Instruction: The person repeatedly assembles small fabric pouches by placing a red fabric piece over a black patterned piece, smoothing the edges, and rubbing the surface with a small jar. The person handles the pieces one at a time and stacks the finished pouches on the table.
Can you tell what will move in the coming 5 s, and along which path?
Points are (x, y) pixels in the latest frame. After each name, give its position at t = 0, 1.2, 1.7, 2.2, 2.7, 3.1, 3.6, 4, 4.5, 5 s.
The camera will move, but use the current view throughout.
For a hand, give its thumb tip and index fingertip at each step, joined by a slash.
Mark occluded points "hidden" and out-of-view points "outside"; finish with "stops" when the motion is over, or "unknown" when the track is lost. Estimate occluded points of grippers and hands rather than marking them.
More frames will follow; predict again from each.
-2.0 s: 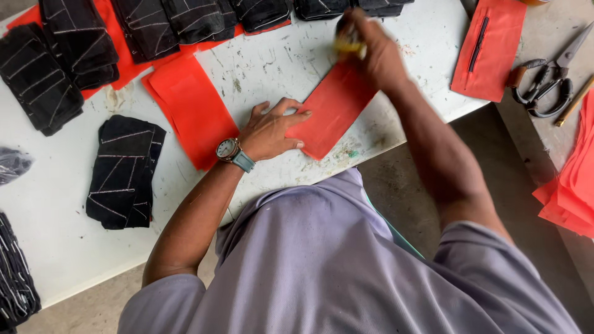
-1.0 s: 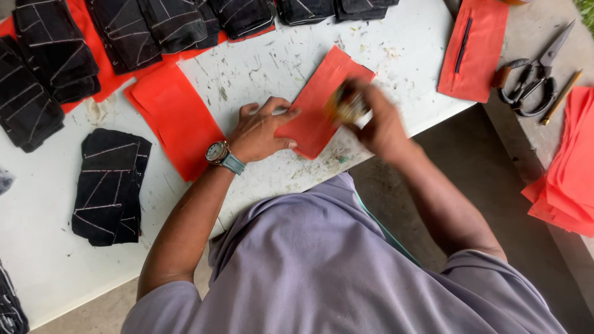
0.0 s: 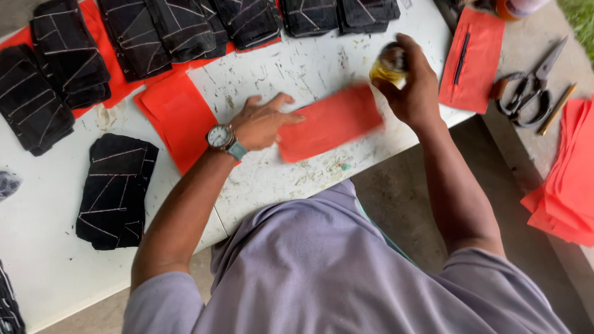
small yellow jar: (390, 64) (335, 86) (304, 65) (376, 68) (322, 77) (326, 85) (297, 73) (310, 83) (231, 64) (222, 62)
black patterned piece with red lining: (329, 122) (297, 133) (300, 130) (294, 125) (261, 96) (276, 96) (354, 87) (466, 62) (459, 57) (459, 57)
stack of black patterned pieces: (368, 16) (368, 16) (368, 16) (368, 16) (368, 16) (368, 16) (368, 16) (368, 16) outside outside
left hand: (278, 134)/(299, 114) (305, 163)/(293, 118) (305, 162)/(298, 123) (305, 154)/(297, 116) (216, 99)/(261, 80) (233, 108)/(280, 84) (350, 134)/(341, 87) (326, 100)/(303, 46) (254, 76)/(215, 35) (226, 92)/(192, 67)
right hand: (373, 83)/(398, 39) (328, 97)/(332, 54) (300, 92)/(296, 50) (360, 88)/(396, 29) (313, 99)/(329, 41) (309, 103)/(332, 41) (378, 97)/(387, 63) (475, 54)/(509, 14) (370, 21)/outside unknown

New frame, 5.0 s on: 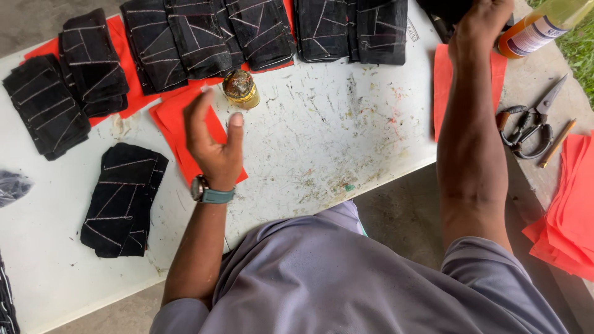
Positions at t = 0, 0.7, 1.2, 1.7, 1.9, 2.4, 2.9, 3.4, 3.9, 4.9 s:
black patterned piece with pink stitching: (407, 24) (478, 8) (351, 86) (314, 106) (312, 115) (308, 153) (315, 144) stops
left hand: (240, 115)/(212, 93) (383, 93)/(385, 70) (265, 58)/(327, 48) (233, 88)/(295, 74) (275, 117)/(283, 103) (237, 179)/(229, 161) (220, 174)/(217, 174) (217, 171)/(217, 170) (209, 164)/(212, 167) (219, 166)/(221, 166)

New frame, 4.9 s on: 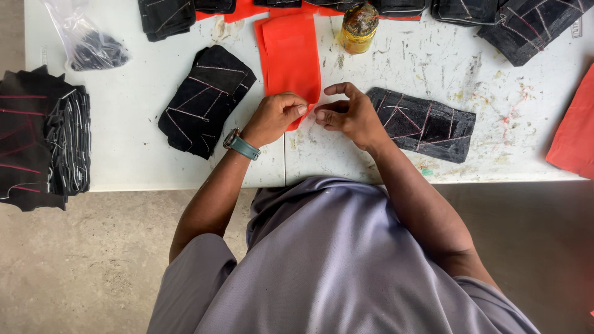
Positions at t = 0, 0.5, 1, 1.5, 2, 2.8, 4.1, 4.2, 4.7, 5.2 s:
red fabric sheet: (291, 65) (292, 66) (299, 66) (295, 58) (190, 25) (324, 51) (440, 110) (431, 118) (445, 110) (414, 124)
left hand: (306, 107)/(306, 107) (306, 111)/(309, 108) (283, 84)/(284, 90) (270, 80)/(273, 84) outside outside (378, 88)/(390, 86) (377, 100)/(382, 89) (379, 110)/(373, 67) (358, 124)/(349, 77)
right hand: (321, 114)/(328, 94) (317, 106)/(324, 91) (329, 111)/(330, 89) (309, 119)/(308, 95) (318, 113)/(308, 92) (379, 135)/(374, 125) (486, 141)/(485, 137) (489, 142)/(488, 138) (504, 144)/(509, 133) (450, 158)/(471, 143)

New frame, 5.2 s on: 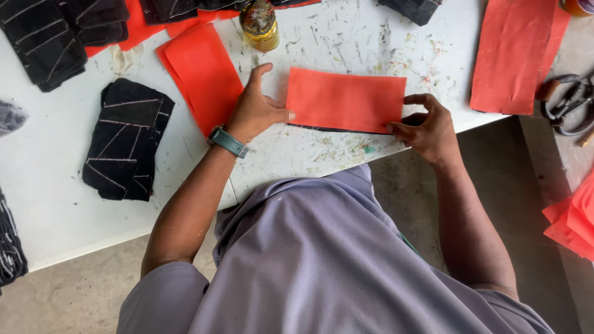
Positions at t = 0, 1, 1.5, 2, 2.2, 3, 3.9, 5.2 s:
left hand: (292, 114)/(270, 67) (291, 121)/(271, 83) (293, 122)/(274, 82) (292, 121)/(276, 84) (292, 120)/(277, 83) (307, 138)/(314, 124) (273, 141)/(291, 117) (331, 76)/(324, 67)
right hand: (388, 125)/(405, 104) (384, 125)/(404, 99) (388, 126)/(407, 99) (388, 125)/(407, 98) (388, 124)/(407, 94) (381, 142)/(365, 122) (412, 153)/(387, 126) (367, 75)/(368, 51)

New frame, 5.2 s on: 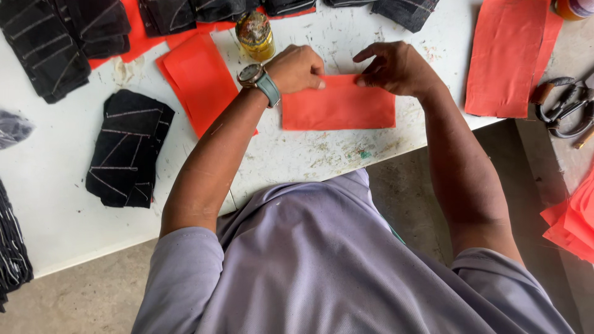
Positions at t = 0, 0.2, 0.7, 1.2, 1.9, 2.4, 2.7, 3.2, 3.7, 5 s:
red fabric sheet: (339, 102) (335, 97) (334, 99) (343, 95) (339, 89) (336, 87) (340, 88) (334, 93) (335, 90) (346, 90)
left hand: (323, 89)/(316, 81) (317, 80)/(312, 77) (314, 75)/(306, 77) (314, 76)/(306, 60) (284, 79)/(278, 62) (281, 73)/(273, 60) (283, 77)/(266, 71) (298, 107)/(304, 101) (359, 102)/(356, 95) (333, 109)/(338, 94)
right hand: (358, 86)/(358, 64) (354, 80)/(358, 59) (354, 78)/(358, 58) (358, 71)/(369, 44) (318, 103)/(312, 80) (313, 109)/(303, 79) (315, 113)/(299, 74) (356, 70)/(352, 39) (382, 55)/(391, 51) (422, 46)/(418, 31)

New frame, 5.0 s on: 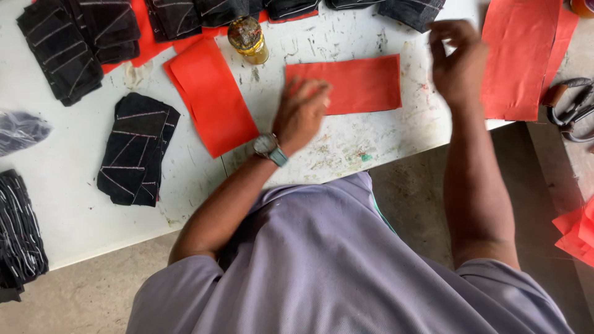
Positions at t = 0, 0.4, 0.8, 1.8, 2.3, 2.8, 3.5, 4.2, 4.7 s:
small yellow jar: (248, 40) (248, 40) (248, 40) (325, 97) (328, 103) (397, 66) (328, 108) (370, 103) (394, 65)
red fabric sheet: (343, 85) (340, 75) (330, 94) (351, 59) (356, 64) (345, 77) (350, 69) (332, 92) (333, 91)
left hand: (330, 104)/(335, 89) (309, 93)/(301, 62) (290, 100)/(260, 64) (305, 104)/(312, 79) (304, 109)/(317, 84) (306, 113)/(315, 88) (304, 112)/(312, 88) (292, 122)/(308, 106) (330, 129)/(347, 101)
right hand: (420, 41)/(416, 26) (331, 92)/(333, 59) (371, 65)/(397, 22) (332, 107)/(335, 65) (355, 94)/(361, 50) (385, 75)/(403, 35) (327, 121)/(325, 82) (365, 123)/(373, 78) (378, 89)/(393, 49)

